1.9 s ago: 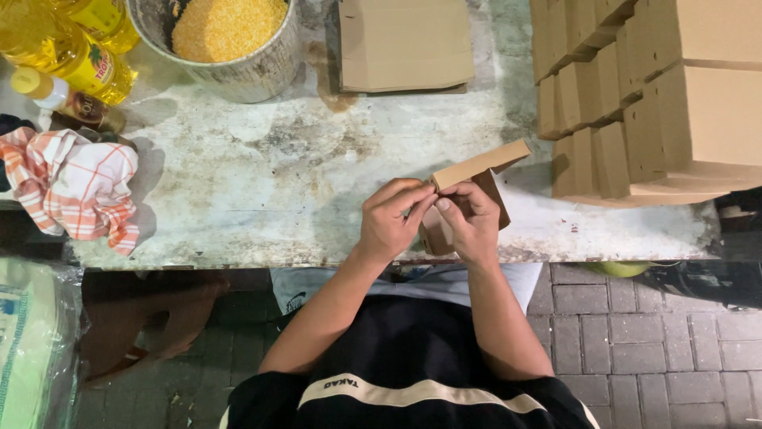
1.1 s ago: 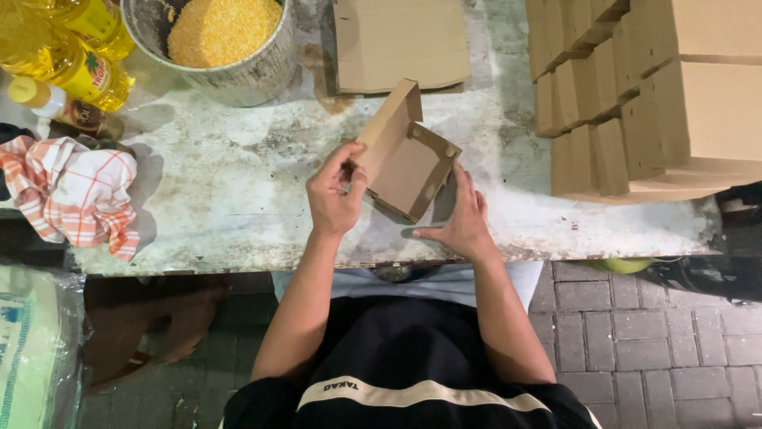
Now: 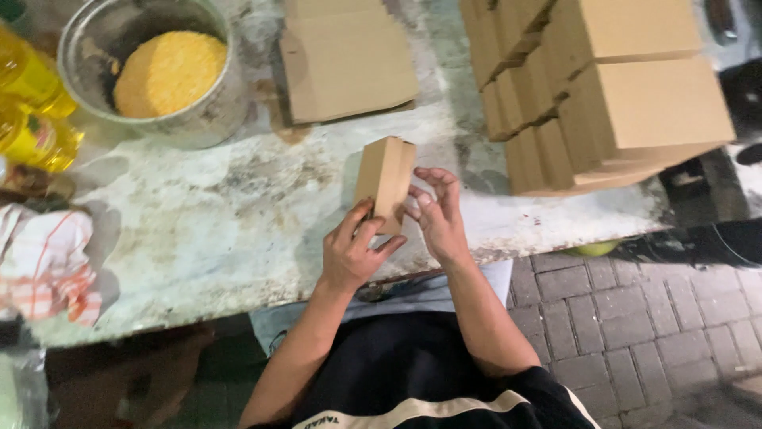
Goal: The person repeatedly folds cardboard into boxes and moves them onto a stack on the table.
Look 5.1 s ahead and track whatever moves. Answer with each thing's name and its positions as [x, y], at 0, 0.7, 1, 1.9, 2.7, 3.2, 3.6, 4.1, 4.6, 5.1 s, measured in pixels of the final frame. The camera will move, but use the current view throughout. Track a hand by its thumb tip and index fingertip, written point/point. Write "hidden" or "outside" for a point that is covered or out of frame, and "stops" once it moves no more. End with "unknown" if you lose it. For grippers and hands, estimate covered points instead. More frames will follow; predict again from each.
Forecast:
brown cardboard box: [386, 182] [590, 253] [570, 217] [562, 211] stops
foldable brown cardboard box blank: [345, 50] [345, 50] [345, 50] [345, 50] [334, 33] [355, 96] [362, 124] [375, 99] [361, 98] [357, 101]
left hand: [403, 232]/[383, 220] [574, 291]/[586, 288] [572, 254]/[581, 247] [451, 157]/[443, 145] [374, 85]/[372, 92] [389, 198]/[395, 196] [411, 206]/[400, 201] [397, 181]/[398, 190] [402, 179]/[403, 176] [403, 175]/[399, 166]
right hand: [423, 195]/[433, 173] [397, 246]/[399, 240] [393, 250]/[395, 241] [408, 255]/[411, 250] [416, 233]/[418, 234] [431, 200]/[419, 196] [411, 156]/[403, 171] [413, 171]/[420, 168] [408, 174]/[414, 177] [412, 175]/[408, 176]

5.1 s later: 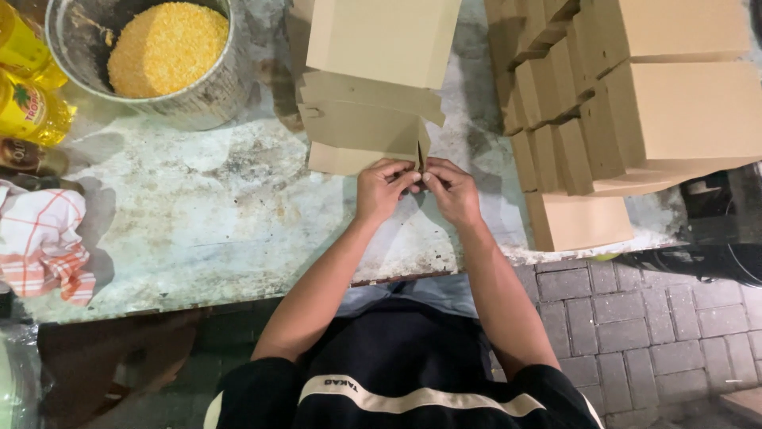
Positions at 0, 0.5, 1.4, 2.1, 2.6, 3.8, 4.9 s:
foldable brown cardboard box blank: [375, 93] [388, 87] [406, 88] [392, 99] [397, 102] [400, 90] [400, 90]
left hand: [417, 174]/[414, 164] [413, 177]/[416, 164] [413, 175]/[416, 174] [352, 165]/[351, 172] [367, 167]/[367, 157] [405, 178]/[394, 166] [404, 182]/[393, 178]
right hand: [426, 174]/[422, 174] [423, 173]/[423, 171] [410, 185]/[429, 171] [450, 161]/[469, 148] [398, 199]/[397, 196] [413, 181]/[414, 172] [404, 200]/[398, 177]

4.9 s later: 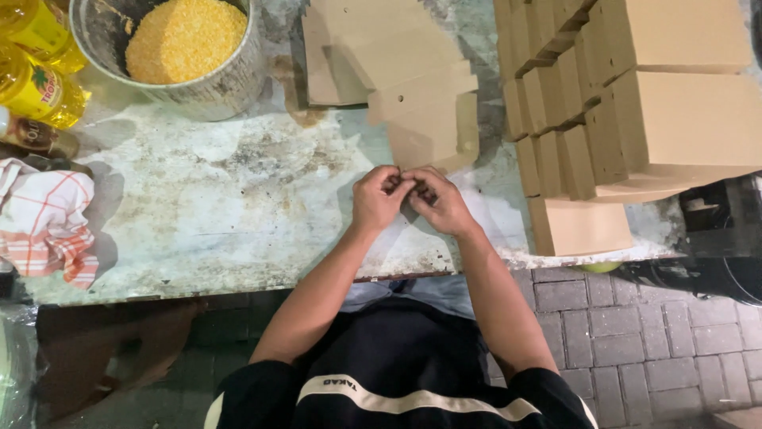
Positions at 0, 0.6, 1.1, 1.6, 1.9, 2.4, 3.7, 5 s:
foldable brown cardboard box blank: [414, 86] [399, 134] [381, 148] [379, 173] [384, 181] [382, 177] [374, 164] [377, 177]
left hand: [411, 180]/[401, 175] [357, 195]/[351, 195] [417, 143]/[417, 136] [413, 176]/[413, 173] [419, 179]/[417, 175] [418, 179]/[418, 175] [414, 166]/[418, 165] [410, 189]/[411, 190]
right hand: [409, 197]/[405, 174] [433, 170]/[464, 148] [429, 185]/[435, 150] [427, 174]/[428, 180] [426, 177]/[428, 181] [426, 178]/[427, 179] [428, 171]/[427, 174] [422, 181]/[421, 163]

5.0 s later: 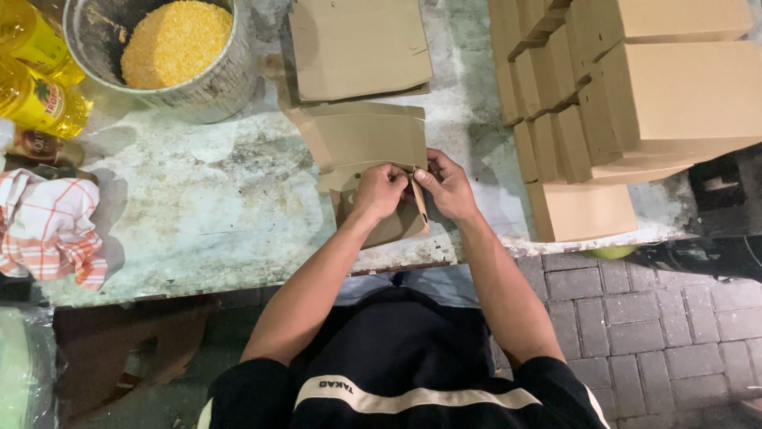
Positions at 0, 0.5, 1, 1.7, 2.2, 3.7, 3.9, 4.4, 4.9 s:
foldable brown cardboard box blank: [371, 169] [385, 173] [416, 146] [452, 180] [466, 193] [454, 220] [464, 224] [412, 197] [407, 201]
left hand: [406, 180]/[407, 181] [415, 183]/[413, 178] [378, 173]/[364, 163] [426, 222]/[401, 199] [397, 207]/[394, 200] [437, 219]/[439, 184] [430, 217]/[429, 194] [376, 190]/[372, 165] [377, 185]/[362, 213]
right hand: [416, 171]/[414, 153] [417, 165]/[415, 180] [442, 167]/[443, 174] [436, 223]/[437, 214] [446, 189]/[438, 215] [418, 211]/[422, 209] [419, 214]/[422, 211] [480, 173]/[436, 172] [436, 197]/[446, 169]

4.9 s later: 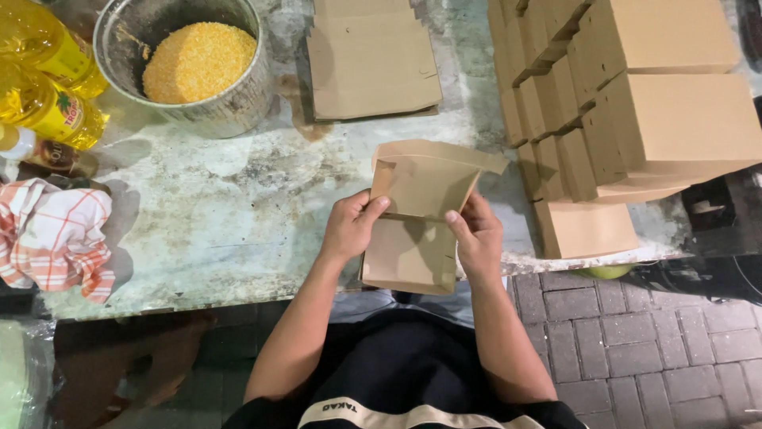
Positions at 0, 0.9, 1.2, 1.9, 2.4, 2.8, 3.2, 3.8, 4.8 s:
foldable brown cardboard box blank: [419, 214] [388, 171] [383, 167] [375, 185] [378, 189] [374, 199] [372, 204] [368, 210] [440, 201]
left hand: [391, 199]/[375, 225] [409, 213]/[409, 203] [400, 206]/[402, 199] [407, 216]/[405, 219] [412, 216]/[412, 221] [417, 220]/[417, 222] [411, 219]/[419, 219] [417, 226]/[425, 213] [413, 217]/[414, 219]
right hand: [447, 211]/[456, 184] [407, 222]/[428, 212] [410, 218]/[415, 212] [420, 218]/[425, 216] [421, 223]/[426, 222] [425, 222]/[426, 220] [420, 224]/[431, 206] [420, 214]/[430, 194] [445, 239]/[429, 213]

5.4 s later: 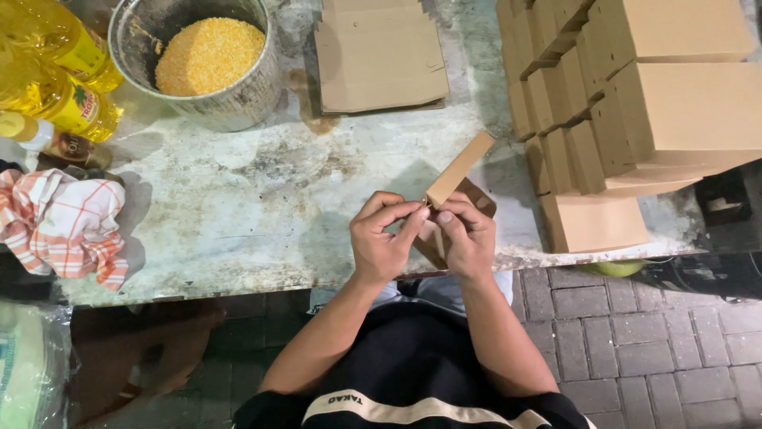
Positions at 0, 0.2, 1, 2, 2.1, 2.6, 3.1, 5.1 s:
foldable brown cardboard box blank: [457, 197] [457, 198] [454, 190] [400, 176] [403, 175] [415, 181] [489, 181] [613, 210]
left hand: [426, 208]/[421, 202] [424, 205]/[420, 201] [436, 218]/[436, 188] [350, 203]/[341, 172] [361, 202]/[359, 169] [402, 230]/[403, 198] [472, 234]/[463, 223] [456, 352]/[485, 349]
right hand: [442, 211]/[435, 208] [436, 210]/[435, 213] [432, 202]/[429, 203] [441, 215]/[460, 175] [433, 211]/[453, 170] [416, 225]/[413, 192] [465, 224]/[468, 206] [499, 308]/[484, 274]

